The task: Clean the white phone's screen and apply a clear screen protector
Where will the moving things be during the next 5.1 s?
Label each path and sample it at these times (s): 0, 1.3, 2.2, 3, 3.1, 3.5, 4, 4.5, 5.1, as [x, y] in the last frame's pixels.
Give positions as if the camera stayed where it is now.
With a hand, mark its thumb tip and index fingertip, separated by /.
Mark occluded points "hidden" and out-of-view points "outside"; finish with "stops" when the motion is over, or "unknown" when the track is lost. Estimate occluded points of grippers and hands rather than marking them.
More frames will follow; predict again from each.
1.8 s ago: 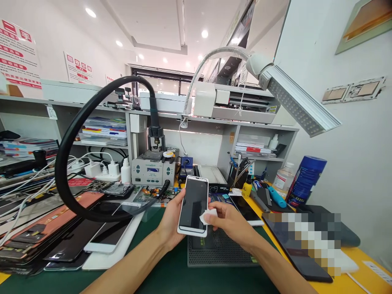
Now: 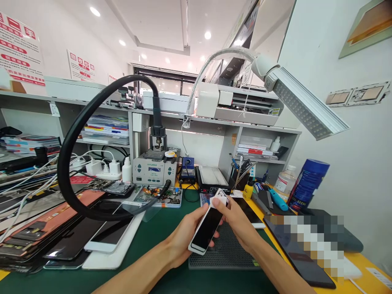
white smartphone: [208, 225] [196, 208] [207, 216] [222, 226] [222, 227] [218, 226] [213, 216] [202, 199] [196, 201]
small white cleaning wipe: hidden [211, 226] [227, 197] [223, 204] [223, 205] [218, 203] [210, 209] [203, 221] [216, 217]
black-edged glass screen protector: [208, 225] [196, 207] [207, 216] [222, 226] [222, 227] [218, 226] [213, 216] [202, 198] [196, 200]
left hand: [209, 202]/[222, 215] [190, 192]/[204, 198] [203, 195]/[221, 221] [215, 204]/[225, 205] [216, 205]/[226, 208] [209, 197]/[228, 211] [205, 195]/[225, 205] [188, 185]/[209, 188] [199, 199]/[201, 194]

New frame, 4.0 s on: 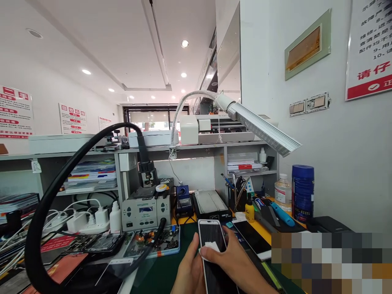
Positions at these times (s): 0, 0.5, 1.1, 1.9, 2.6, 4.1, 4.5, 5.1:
white smartphone: [214, 256] [198, 237] [193, 241] [218, 266] [230, 284] [199, 252] [198, 246] [201, 247]
small white cleaning wipe: [211, 247] [205, 267] [217, 258] [227, 234] [223, 261] hidden [262, 248] [262, 248]
black-edged glass screen protector: [214, 256] [198, 237] [193, 240] [218, 265] [230, 284] [199, 250] [198, 245] [201, 246]
left hand: [201, 232]/[225, 238] [181, 223]/[204, 221] [196, 237]/[197, 230] [223, 280]/[230, 268] outside [193, 234]/[202, 235] [192, 235]/[203, 236] [194, 233]/[209, 234]
right hand: [205, 249]/[217, 226] [199, 271]/[205, 256] [206, 254]/[212, 271] [220, 226]/[232, 243] [212, 246]/[235, 257] [230, 222]/[231, 227] [210, 268]/[210, 239] [213, 282]/[204, 252]

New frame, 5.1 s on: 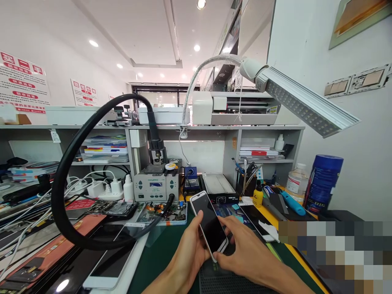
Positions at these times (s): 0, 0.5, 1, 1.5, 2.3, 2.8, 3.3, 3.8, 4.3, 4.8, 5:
left hand: [203, 210]/[217, 213] [212, 219]/[218, 211] [217, 250]/[224, 219] [219, 254]/[226, 218] [222, 251]/[225, 216] [220, 246]/[223, 218] [220, 243]/[224, 219] [218, 243]/[224, 219] [217, 241]/[222, 219] stops
right hand: [219, 254]/[211, 228] [219, 258]/[212, 216] [222, 258]/[210, 227] [221, 259]/[213, 227] [223, 261]/[214, 228] [224, 261]/[215, 232] [223, 261]/[215, 229] [221, 254]/[218, 237] stops

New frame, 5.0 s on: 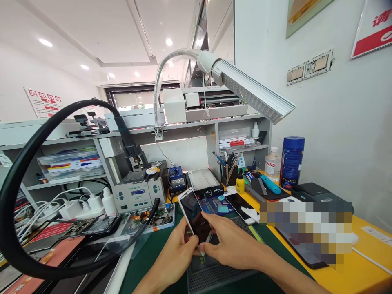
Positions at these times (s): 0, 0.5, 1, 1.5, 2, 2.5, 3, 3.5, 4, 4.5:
white smartphone: [195, 217] [194, 219] [193, 219] [194, 219] [193, 220] [194, 219] [195, 219] [194, 220] [206, 236] [203, 238]
black-edged glass screen protector: [197, 215] [198, 214] [202, 207] [215, 194] [232, 180] [234, 181] [230, 180] [227, 179] [229, 176] [219, 182]
left hand: [200, 234]/[204, 214] [199, 232]/[203, 212] [197, 234]/[202, 216] [197, 234]/[200, 215] [195, 233]/[199, 221] [195, 233]/[198, 217] [195, 233]/[199, 216] [194, 234]/[198, 218] [200, 250]/[205, 240] [194, 239]/[203, 254]
right hand: [204, 246]/[200, 232] [206, 243]/[197, 222] [207, 232]/[203, 209] [221, 190]/[218, 187] [237, 177]/[233, 179] [236, 179]/[237, 182] [230, 180]/[232, 185] [230, 179]/[229, 182] [229, 181]/[226, 185] [228, 183]/[225, 188]

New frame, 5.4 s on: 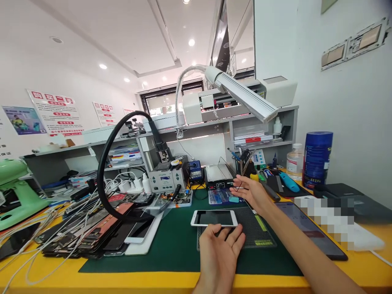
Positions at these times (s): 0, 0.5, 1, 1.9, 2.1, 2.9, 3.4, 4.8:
black-edged glass screen protector: [229, 174] [229, 174] [227, 174] [226, 174] [225, 173] [218, 172] [208, 180] [206, 183]
clear plastic backing film: [157, 208] [157, 208] [157, 208] [182, 200] [191, 189] [199, 184] [197, 181] [203, 185]
left hand: [220, 225]/[221, 222] [218, 222]/[233, 229] [173, 220]/[178, 224] [183, 201]/[188, 198] [192, 191]/[189, 183] [194, 183]/[194, 178] [196, 181]/[195, 178] [198, 182]/[201, 180]
right hand: [236, 176]/[235, 179] [236, 176]/[235, 179] [235, 176]/[234, 178] [234, 177]/[232, 180] [235, 176]/[232, 179] [224, 182]/[222, 178] [212, 197]/[213, 183] [214, 200]/[212, 188]

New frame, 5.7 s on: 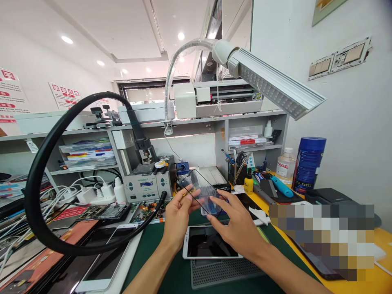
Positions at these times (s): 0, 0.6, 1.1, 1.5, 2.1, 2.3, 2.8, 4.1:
black-edged glass screen protector: [202, 193] [202, 193] [202, 193] [202, 194] [199, 196] [200, 200] [216, 219] [227, 214]
clear plastic backing film: [198, 195] [199, 194] [200, 195] [200, 196] [199, 198] [200, 201] [216, 220] [227, 215]
left hand: [193, 192]/[192, 186] [193, 193]/[193, 186] [193, 194]/[195, 187] [190, 193]/[197, 193] [199, 197]/[202, 202] [199, 196]/[201, 204] [214, 210]/[214, 222] [233, 236]/[228, 247]
right hand: [212, 214]/[209, 198] [213, 215]/[210, 199] [212, 216]/[209, 199] [212, 217]/[209, 200] [211, 217]/[208, 199] [224, 194]/[219, 190] [219, 200]/[215, 210] [225, 192]/[221, 203]

